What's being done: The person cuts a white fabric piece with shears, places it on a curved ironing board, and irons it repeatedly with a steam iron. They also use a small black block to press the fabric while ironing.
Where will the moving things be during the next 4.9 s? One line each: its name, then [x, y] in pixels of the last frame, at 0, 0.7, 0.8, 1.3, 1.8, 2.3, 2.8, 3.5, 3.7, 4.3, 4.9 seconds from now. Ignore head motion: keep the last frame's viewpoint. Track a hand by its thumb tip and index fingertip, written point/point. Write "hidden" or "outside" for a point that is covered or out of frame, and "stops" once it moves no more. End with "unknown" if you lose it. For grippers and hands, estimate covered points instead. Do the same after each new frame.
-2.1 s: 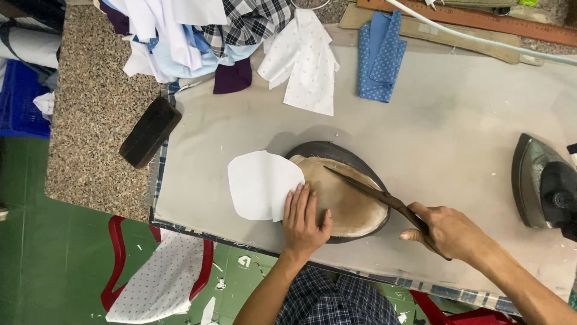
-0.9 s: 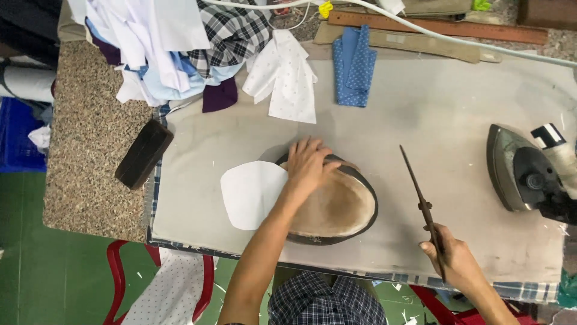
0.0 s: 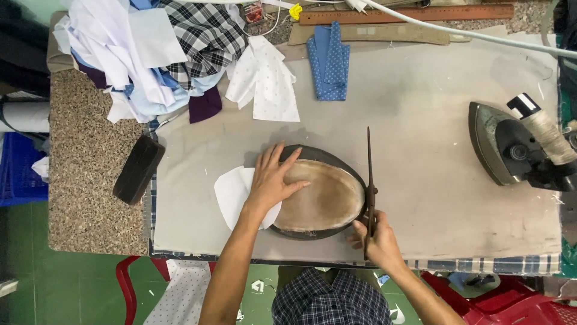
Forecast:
white oval fabric piece: [242, 198] [307, 193] [309, 197] [314, 199] [311, 199] [311, 197] [311, 197] [308, 193] [295, 195] [298, 207] [300, 209]
large dark tailor's shears: [371, 191] [392, 119] [392, 117] [390, 116] [390, 116] [390, 116] [390, 116] [386, 110] [383, 156] [364, 272] [342, 257]
steam iron: [516, 149] [516, 149] [516, 149] [514, 145] [457, 231] [418, 193] [463, 193] [476, 199] stops
left hand: [308, 183]/[300, 149] [376, 243]/[348, 201] [378, 248]/[350, 205] [290, 211]/[265, 191] [319, 252]/[306, 224] [319, 239]/[304, 208] [299, 230]/[291, 201] [317, 224]/[323, 197] [330, 235]/[301, 195] [330, 247]/[321, 216] [321, 249]/[327, 218]
right hand: [355, 224]/[365, 213] [396, 150]/[404, 129] [400, 148]/[401, 130] [512, 129]/[546, 121] [458, 229]/[478, 225] [420, 178]/[433, 178] [460, 179]/[487, 182] [409, 131]/[408, 116] [389, 187]/[405, 168] [377, 314]/[375, 300] [349, 293]/[356, 288]

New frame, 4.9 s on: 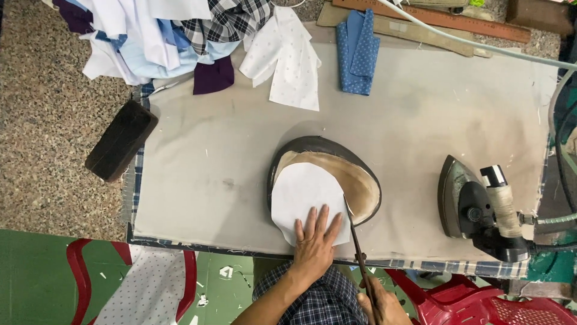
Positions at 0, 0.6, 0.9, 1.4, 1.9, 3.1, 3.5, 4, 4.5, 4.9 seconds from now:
white oval fabric piece: [308, 203] [306, 204] [306, 206] [306, 206] [316, 192] [318, 189] [317, 183] [332, 186] [322, 187] [325, 185]
large dark tailor's shears: [360, 257] [357, 230] [369, 223] [365, 205] [416, 116] [415, 108] stops
steam iron: [477, 209] [477, 209] [477, 209] [477, 209] [477, 209] [470, 205] [463, 209] stops
thin white fabric strip: hidden [355, 198] [355, 198] [367, 195] [387, 191] [479, 265] stops
left hand: [327, 246]/[339, 215] [329, 248]/[338, 216] [336, 250]/[336, 217] [334, 251]/[337, 218] [319, 234]/[327, 212] [400, 303]/[407, 278] [331, 220]/[327, 206] [365, 240]/[361, 202] [334, 239]/[323, 200] [344, 239]/[331, 199]
right hand: [357, 292]/[358, 286] [366, 267]/[366, 269] [383, 260]/[385, 263] [382, 238]/[382, 242] [400, 145]/[418, 130] [488, 210]/[516, 192] [479, 196]/[495, 190] [481, 197]/[509, 182] [499, 232]/[510, 209] [482, 197]/[481, 199]

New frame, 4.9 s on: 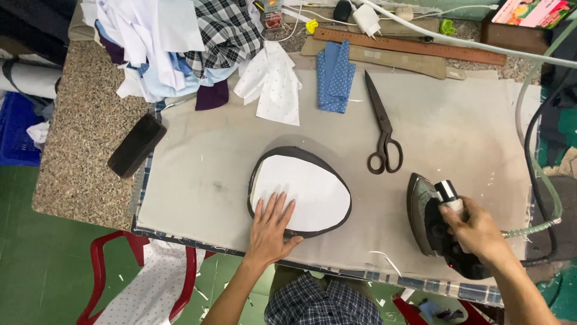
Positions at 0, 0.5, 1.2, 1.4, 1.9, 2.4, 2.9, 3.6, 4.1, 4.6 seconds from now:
white oval fabric piece: [300, 192] [297, 197] [292, 208] [299, 194] [295, 196] stops
steam iron: [441, 222] [403, 235] [393, 241] [391, 233] [343, 208] [334, 197] [378, 204] [348, 209] [317, 181] [321, 179]
left hand: [303, 238]/[294, 200] [294, 242]/[287, 204] [288, 247]/[282, 214] [298, 234]/[291, 200] [296, 234]/[289, 200] [288, 251]/[283, 221] [292, 237]/[288, 207] [298, 228]/[294, 196] [290, 226]/[285, 195] [268, 211]/[250, 198]
right hand: [443, 208]/[445, 211] [408, 231]/[418, 207] [391, 239]/[401, 213] [389, 234]/[400, 207] [329, 209]/[338, 187] [317, 189]/[337, 180] [373, 189]/[390, 181] [333, 206]/[350, 188] [296, 171]/[320, 166] [305, 167]/[309, 150]

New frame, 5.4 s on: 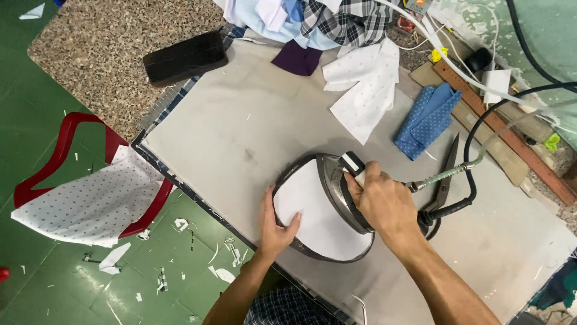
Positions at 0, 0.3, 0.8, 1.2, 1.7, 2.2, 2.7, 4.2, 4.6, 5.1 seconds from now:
white oval fabric piece: [319, 211] [319, 211] [319, 211] [319, 211] [319, 211] [319, 211] [319, 211] [315, 241] stops
curved oval ironing form with dark rim: [323, 208] [323, 208] [323, 208] [323, 208] [323, 208] [323, 208] [323, 208] [315, 243] [310, 236] [310, 236]
steam iron: [353, 190] [348, 178] [370, 208] [379, 223] [355, 182] [368, 209] [389, 246] [413, 301] [370, 247] [364, 220]
left hand: [300, 212]/[270, 185] [294, 210]/[268, 187] [291, 209]/[269, 188] [294, 213]/[273, 190] [298, 218]/[271, 189] [293, 216]/[269, 191] [292, 217]/[272, 193] [285, 261]/[262, 244] [312, 250]/[301, 218] [314, 249]/[293, 212]
right hand: [346, 178]/[372, 180] [341, 161]/[366, 163] [368, 175]/[385, 181] [381, 201]/[397, 204] [347, 166]/[369, 164] [370, 181]/[388, 186] [394, 222]/[409, 225] [415, 296]/[431, 282] [368, 238]/[388, 238] [359, 210]/[386, 214]

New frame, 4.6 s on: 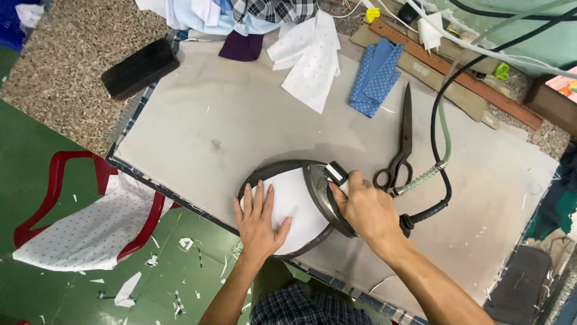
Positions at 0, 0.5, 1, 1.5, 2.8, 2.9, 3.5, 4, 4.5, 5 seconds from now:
steam iron: [338, 197] [328, 174] [324, 167] [344, 184] [261, 170] [280, 168] [359, 220] [392, 222] [391, 200] [330, 230]
thin white fabric strip: [383, 281] [383, 281] [383, 281] [383, 281] [383, 281] [383, 281] [383, 281] [383, 281] [395, 278] hidden
left hand: [290, 216]/[272, 188] [289, 213]/[262, 182] [289, 213]/[263, 185] [288, 212]/[263, 185] [265, 234]/[227, 208] [265, 232]/[231, 207] [267, 204]/[250, 186] [275, 229]/[246, 211] outside/[415, 310] [267, 204]/[256, 174]
right hand: [333, 188]/[354, 185] [321, 166]/[348, 164] [313, 140]/[335, 140] [336, 158]/[354, 155] [236, 162]/[252, 142] [259, 153]/[278, 139] [362, 197]/[383, 194] [386, 208]/[405, 206] [388, 187]/[398, 175] [326, 222]/[344, 211]

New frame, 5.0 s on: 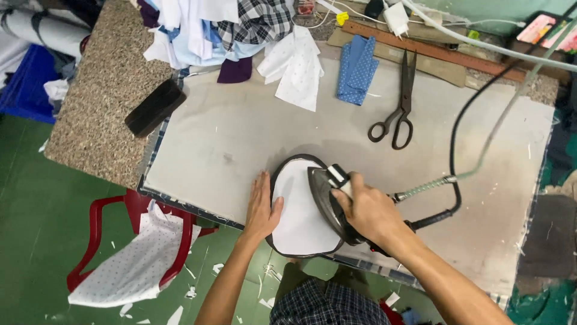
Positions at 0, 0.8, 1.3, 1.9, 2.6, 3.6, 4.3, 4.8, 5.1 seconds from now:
white oval fabric piece: [302, 209] [302, 209] [302, 209] [302, 209] [302, 209] [308, 221] [307, 225] [274, 211] [264, 207]
curved oval ironing form with dark rim: [306, 206] [306, 206] [306, 206] [306, 206] [306, 206] [309, 221] [306, 225] [274, 211] [265, 208]
steam iron: [340, 204] [325, 178] [325, 173] [299, 165] [326, 191] [363, 167] [412, 189] [411, 189] [392, 192]
left hand: [282, 198]/[267, 173] [265, 199]/[261, 170] [271, 200]/[259, 171] [259, 195]/[256, 168] [254, 209]/[254, 187] [282, 240]/[265, 230] [272, 196]/[255, 191] [226, 180]/[229, 178] [206, 210]/[187, 191]
right hand: [335, 195]/[350, 186] [322, 167]/[344, 168] [315, 145]/[334, 149] [278, 152]/[294, 145] [316, 171]/[338, 172] [349, 139]/[374, 133] [414, 222]/[434, 200] [412, 196]/[433, 176] [379, 184]/[394, 167]

